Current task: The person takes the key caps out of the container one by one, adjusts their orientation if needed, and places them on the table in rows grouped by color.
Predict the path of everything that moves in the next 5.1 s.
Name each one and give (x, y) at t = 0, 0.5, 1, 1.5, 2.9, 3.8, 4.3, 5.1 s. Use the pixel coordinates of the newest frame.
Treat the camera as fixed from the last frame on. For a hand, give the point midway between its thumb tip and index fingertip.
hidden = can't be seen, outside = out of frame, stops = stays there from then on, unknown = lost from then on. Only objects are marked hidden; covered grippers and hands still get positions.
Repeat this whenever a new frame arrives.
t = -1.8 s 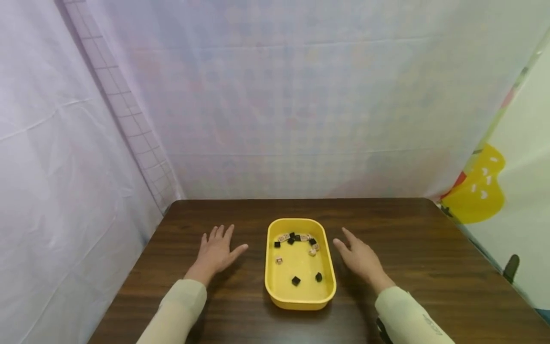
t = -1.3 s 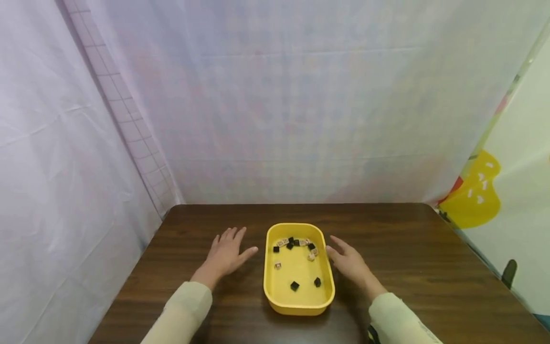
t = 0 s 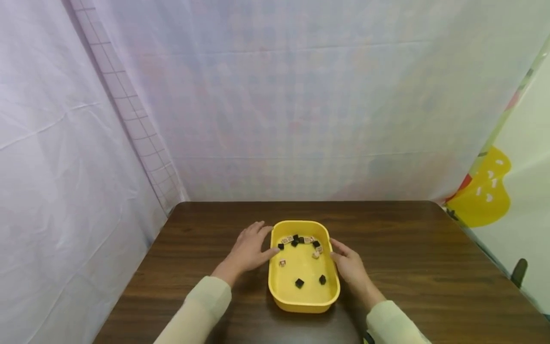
black key cap: (299, 283) (299, 283) (299, 283) (299, 283) (282, 238) (241, 254) stops
left hand: (284, 236) (300, 254) (310, 271) (310, 281) (294, 238) (252, 253) stops

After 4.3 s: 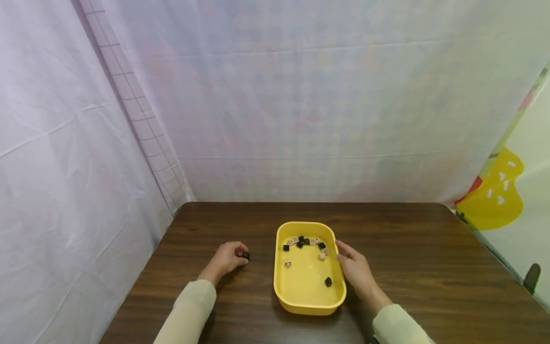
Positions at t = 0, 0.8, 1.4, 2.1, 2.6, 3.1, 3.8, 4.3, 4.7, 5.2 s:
black key cap: (328, 282) (328, 282) (328, 282) (328, 282) (328, 282) (328, 282) (329, 281) (325, 274) (320, 266) (311, 257)
left hand: (257, 254) (255, 254) (258, 238) (294, 236) (313, 248) (330, 264) (336, 278) (332, 277) (330, 265) (319, 256)

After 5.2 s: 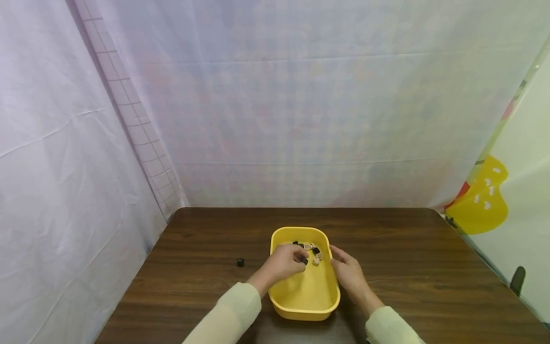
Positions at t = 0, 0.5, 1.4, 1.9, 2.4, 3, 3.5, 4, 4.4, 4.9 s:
black key cap: (305, 261) (286, 249) (231, 256) (233, 261) stops
left hand: (313, 260) (296, 247) (241, 254) (242, 258) (243, 257) (250, 242) (284, 237) (292, 242) (293, 245) (288, 250)

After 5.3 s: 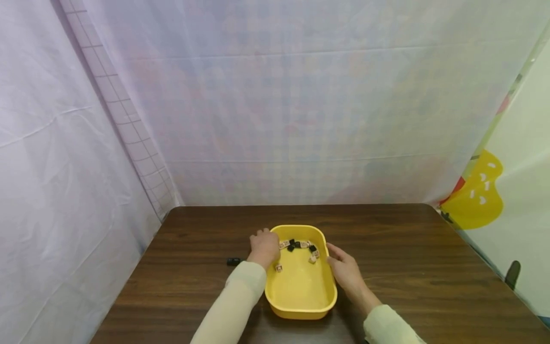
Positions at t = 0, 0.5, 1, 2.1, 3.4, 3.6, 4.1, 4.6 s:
black key cap: hidden hidden (284, 238) (292, 244) (290, 242) (288, 239) (266, 235) (228, 244)
left hand: (284, 247) (286, 248) (293, 238) (302, 244) (303, 238) (300, 237) (277, 233) (239, 243)

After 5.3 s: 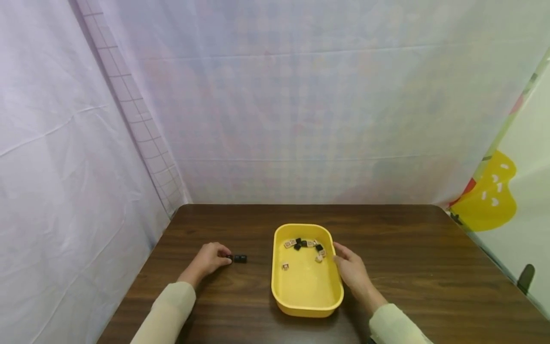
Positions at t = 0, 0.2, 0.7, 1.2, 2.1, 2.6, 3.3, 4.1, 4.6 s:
left hand: (240, 255) (241, 256) (241, 256) (254, 238) (305, 234) (304, 241) (305, 249) (305, 242) (307, 242)

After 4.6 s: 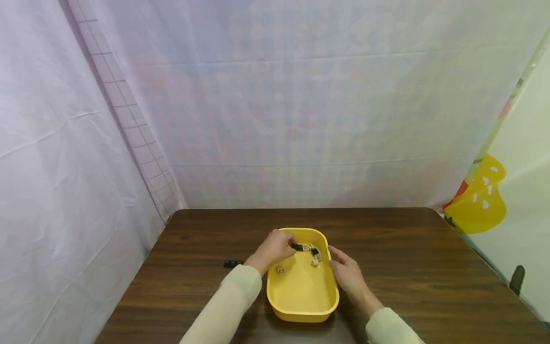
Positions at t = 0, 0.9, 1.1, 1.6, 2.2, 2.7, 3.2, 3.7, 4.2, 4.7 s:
black key cap: (291, 244) (291, 238) (289, 238) (275, 238) (233, 244) (220, 261) stops
left hand: (303, 245) (304, 240) (302, 237) (285, 237) (244, 243) (230, 259) (231, 261) (232, 258) (253, 233) (303, 231)

